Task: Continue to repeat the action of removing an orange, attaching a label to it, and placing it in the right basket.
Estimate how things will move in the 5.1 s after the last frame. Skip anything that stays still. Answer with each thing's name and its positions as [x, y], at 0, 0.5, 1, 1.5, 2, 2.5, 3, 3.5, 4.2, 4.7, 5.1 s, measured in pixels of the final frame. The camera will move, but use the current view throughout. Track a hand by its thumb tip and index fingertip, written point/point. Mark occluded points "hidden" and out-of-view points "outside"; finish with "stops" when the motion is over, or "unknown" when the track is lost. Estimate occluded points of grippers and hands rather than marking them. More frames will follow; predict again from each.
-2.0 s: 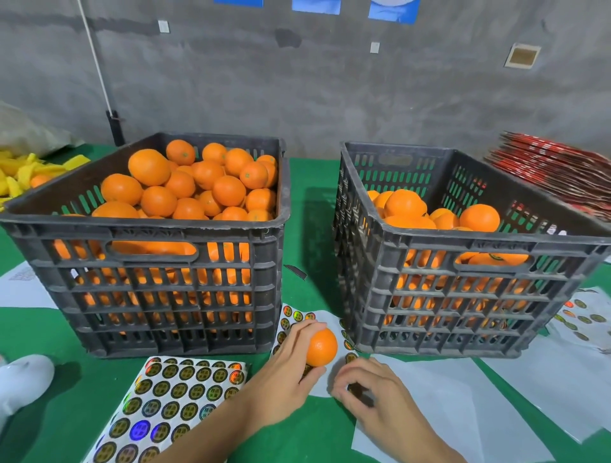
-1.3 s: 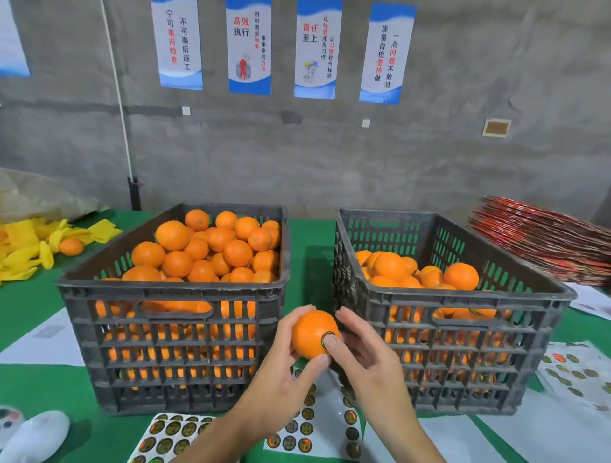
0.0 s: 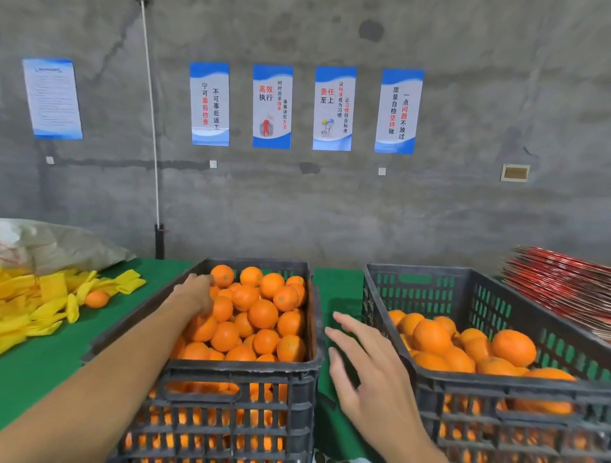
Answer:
orange: [198, 300] [332, 312] outside outside outside outside outside [354, 442] [404, 315] [438, 329] [433, 331]
round holographic sticker: hidden hidden hidden outside outside outside outside [372, 434] hidden hidden hidden
left hand: [208, 306]/[211, 277] [352, 338]/[345, 281] outside/[365, 427] outside outside/[333, 459] outside outside [362, 435]/[355, 408] [378, 316]/[368, 301] [289, 298]/[278, 288] [273, 328]/[270, 301]
right hand: [333, 354]/[329, 330] [354, 345]/[359, 304] outside/[374, 454] outside outside outside outside [378, 444]/[369, 429] [404, 337]/[433, 305] [427, 334]/[451, 308] [427, 332]/[450, 305]

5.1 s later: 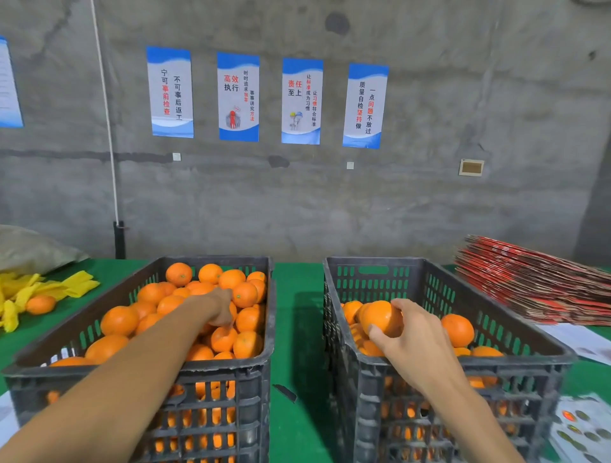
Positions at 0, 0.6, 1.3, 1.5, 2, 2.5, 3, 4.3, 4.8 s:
orange: [380, 320] [384, 317] [434, 341] stops
orange: [223, 313] [225, 294] [312, 424] outside outside outside outside hidden hidden
left hand: [230, 326]/[228, 299] [230, 308]/[223, 279] [335, 449]/[315, 392] outside/[308, 445] outside/[289, 457] outside/[284, 451] outside/[290, 452] [236, 297]/[234, 263] [250, 301]/[255, 281]
right hand: [371, 321]/[394, 295] [377, 314]/[397, 289] [343, 426]/[340, 415] outside outside outside outside [310, 279]/[317, 251] [310, 289]/[310, 260]

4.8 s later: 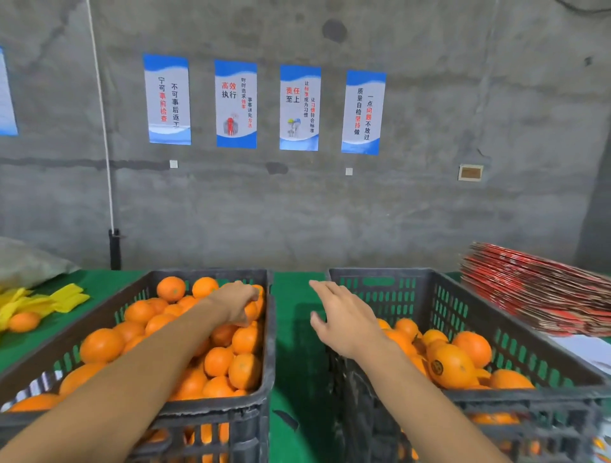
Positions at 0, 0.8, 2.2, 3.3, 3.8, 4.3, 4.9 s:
orange: [245, 307] [320, 409] outside [425, 355] stops
orange: [224, 309] [224, 309] [224, 309] [224, 309] [231, 298] [238, 288] [307, 354]
left hand: [247, 319]/[253, 296] [342, 443]/[328, 370] outside [268, 319]/[263, 293] [239, 327]/[238, 294] [244, 301]/[243, 270] [314, 376]/[311, 318]
right hand: [313, 307]/[312, 275] [310, 442]/[330, 381] outside [406, 341]/[383, 291] [335, 316]/[337, 284] [337, 314]/[339, 284] [328, 376]/[335, 333]

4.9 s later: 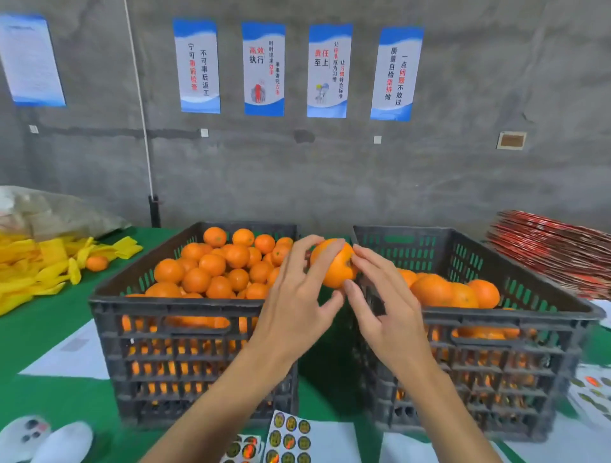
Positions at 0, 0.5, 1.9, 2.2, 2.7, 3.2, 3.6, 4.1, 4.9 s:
orange: [334, 263] [340, 384] [331, 409] [331, 409] [332, 409] [329, 408] [336, 368] [353, 264] [381, 269]
round holographic sticker: hidden outside outside outside [341, 399] [333, 398] [339, 355] [352, 251] [376, 261]
left hand: [338, 287]/[338, 242] [354, 406]/[335, 363] [341, 426]/[329, 383] [342, 428]/[330, 385] [340, 427]/[329, 383] [334, 426]/[326, 383] [339, 388]/[343, 353] [362, 282]/[343, 243] [202, 288]/[197, 257]
right hand: [349, 285]/[356, 255] [349, 406]/[355, 370] outside outside [350, 404]/[352, 405] [333, 408]/[330, 403] [341, 385]/[351, 358] [349, 265]/[369, 238] [341, 248]/[347, 235]

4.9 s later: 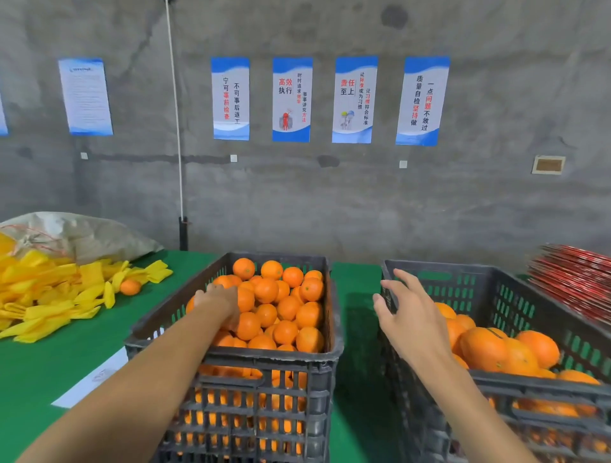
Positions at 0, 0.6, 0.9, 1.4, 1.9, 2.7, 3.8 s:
orange: [419, 315] [439, 319] stops
orange: [201, 305] [289, 282] [363, 341] outside [362, 448] [364, 450] [361, 433]
round holographic sticker: [415, 306] [430, 311] stops
round holographic sticker: outside outside outside outside outside outside [392, 434]
left hand: [231, 325]/[227, 291] [296, 290]/[293, 261] [365, 359]/[360, 310] outside/[378, 445] outside/[363, 424] outside/[365, 425] [377, 452]/[362, 408]
right hand: [379, 294]/[385, 279] [349, 305]/[351, 281] [372, 344]/[376, 316] outside/[392, 462] outside outside [396, 456]/[399, 454]

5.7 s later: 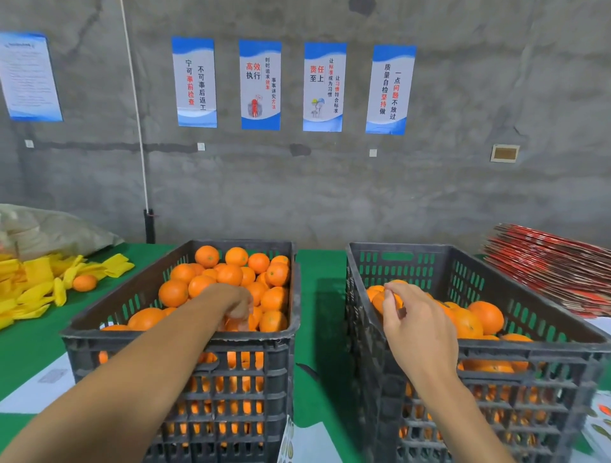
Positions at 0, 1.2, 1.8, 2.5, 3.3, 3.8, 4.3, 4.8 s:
orange: [237, 316] [322, 441] stops
partly used sticker sheet: [309, 447] outside outside outside stops
left hand: [236, 327]/[247, 311] [338, 454]/[319, 410] outside/[319, 417] outside/[320, 417] outside/[321, 416] outside/[324, 420] [343, 456]/[325, 417] outside/[325, 410]
right hand: [392, 292]/[389, 285] outside outside outside outside outside outside outside

